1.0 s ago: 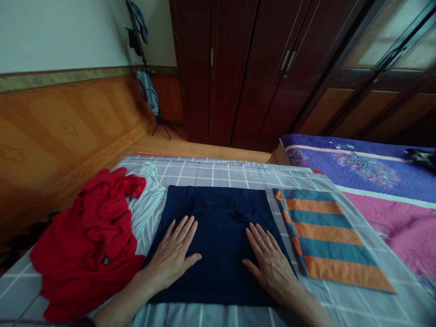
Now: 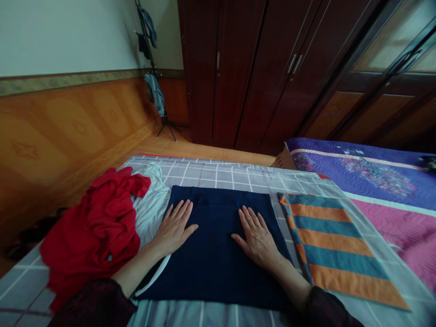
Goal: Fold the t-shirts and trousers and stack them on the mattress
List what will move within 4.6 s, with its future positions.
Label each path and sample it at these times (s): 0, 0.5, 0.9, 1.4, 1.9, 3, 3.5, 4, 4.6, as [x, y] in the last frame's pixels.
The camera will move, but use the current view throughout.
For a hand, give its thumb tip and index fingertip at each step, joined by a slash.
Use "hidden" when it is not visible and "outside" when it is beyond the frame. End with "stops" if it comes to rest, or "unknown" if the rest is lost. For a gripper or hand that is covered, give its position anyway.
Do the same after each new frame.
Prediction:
left hand: [195, 225]/[193, 205] [156, 228]/[155, 230] [164, 217]/[164, 215] [171, 249]/[178, 230] [202, 281]/[213, 253] [244, 290]/[250, 254] [252, 294]/[263, 263] [252, 294]/[261, 261] [252, 292]/[259, 260]
right hand: [232, 235]/[239, 212] [232, 268]/[230, 239] [230, 270]/[229, 241] [231, 270]/[229, 242] [225, 318]/[212, 278] [264, 254]/[261, 233] [255, 214]/[253, 200] [271, 230]/[273, 214] [276, 264]/[285, 263]

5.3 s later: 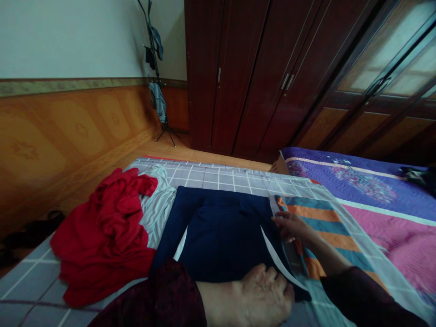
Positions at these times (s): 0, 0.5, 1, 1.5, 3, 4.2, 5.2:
navy trousers with white trim: [223, 240] [225, 239] [224, 239] [228, 242] [193, 236] [223, 246] [216, 237]
left hand: [289, 308]/[283, 294] [297, 291]/[291, 290] [281, 288]/[272, 280] [265, 207]/[274, 208] [176, 189]/[178, 184] [189, 200]/[195, 195] [221, 200]/[218, 198]
right hand: [271, 217]/[274, 215] [261, 204]/[266, 209] [266, 223]/[269, 228] [284, 280]/[285, 287] [162, 282]/[148, 269] [268, 260]/[258, 240] [236, 263]/[229, 244]

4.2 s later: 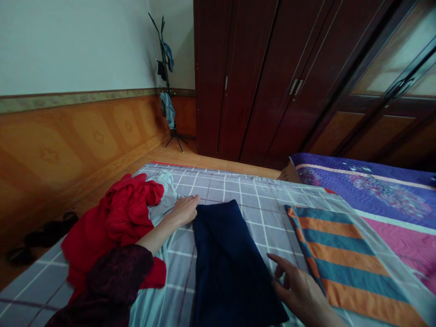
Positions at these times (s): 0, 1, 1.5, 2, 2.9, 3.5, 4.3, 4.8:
navy trousers with white trim: [228, 259] [221, 249] [221, 249] [221, 247] [220, 249] [222, 249] [226, 250] [228, 252]
left hand: [194, 208]/[200, 203] [226, 208]/[223, 207] [231, 215]/[229, 208] [232, 209]/[233, 206] [222, 199]/[225, 197] [250, 231]/[254, 215] [201, 206]/[198, 205] [200, 208]/[199, 205]
right hand: [278, 278]/[267, 255] [242, 279]/[234, 257] [241, 281]/[232, 258] [243, 280]/[233, 258] [241, 280]/[233, 258] [242, 280]/[234, 257] [230, 295]/[221, 282] unknown

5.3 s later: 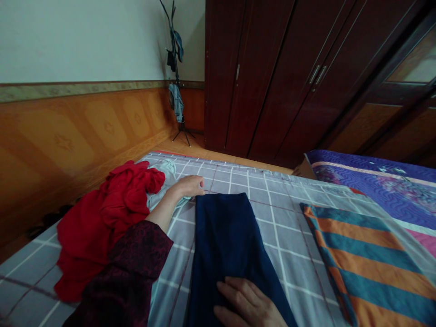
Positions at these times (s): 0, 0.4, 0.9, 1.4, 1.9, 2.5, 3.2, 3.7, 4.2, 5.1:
left hand: [202, 194]/[203, 191] [201, 198]/[201, 198] [201, 199]/[203, 199] [199, 198]/[202, 197] [207, 195]/[206, 192] [223, 314]/[223, 242] outside/[245, 275] [254, 326]/[249, 248] [256, 254]/[251, 214] [236, 208]/[236, 194]

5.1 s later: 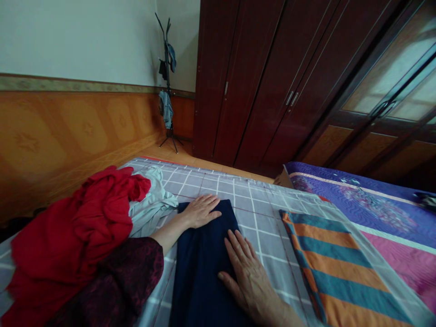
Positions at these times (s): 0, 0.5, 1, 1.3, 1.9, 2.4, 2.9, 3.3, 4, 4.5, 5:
navy trousers with white trim: [208, 259] [208, 259] [208, 259] [208, 259] [208, 259] [208, 259] [208, 259] [208, 259] [210, 258] [212, 265] [241, 276]
left hand: [222, 215]/[222, 202] [207, 201]/[206, 191] [218, 210]/[215, 194] [232, 235]/[232, 209] [226, 255]/[220, 218] outside/[220, 290] outside/[227, 296] [208, 207]/[211, 200] [210, 207]/[212, 204] [216, 209]/[210, 211] [240, 206]/[234, 208]
right hand: [224, 273]/[224, 241] [223, 272]/[223, 241] [225, 271]/[224, 241] [227, 270]/[230, 236] [232, 263]/[231, 237] [233, 264]/[232, 237] [229, 269]/[235, 237] [236, 255]/[241, 232] [235, 255]/[240, 234] [247, 294]/[255, 295] [294, 320]/[298, 321]

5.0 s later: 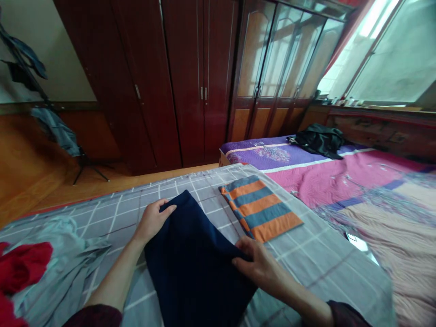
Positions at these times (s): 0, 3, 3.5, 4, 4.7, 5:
navy trousers with white trim: [194, 262] [199, 180] stops
red t-shirt: [17, 272] outside outside [50, 297] [118, 263] [107, 260]
left hand: [177, 204]/[175, 208] outside [11, 224]/[24, 228] [178, 226]/[170, 222] [161, 276]/[153, 239] [53, 285]/[65, 275]

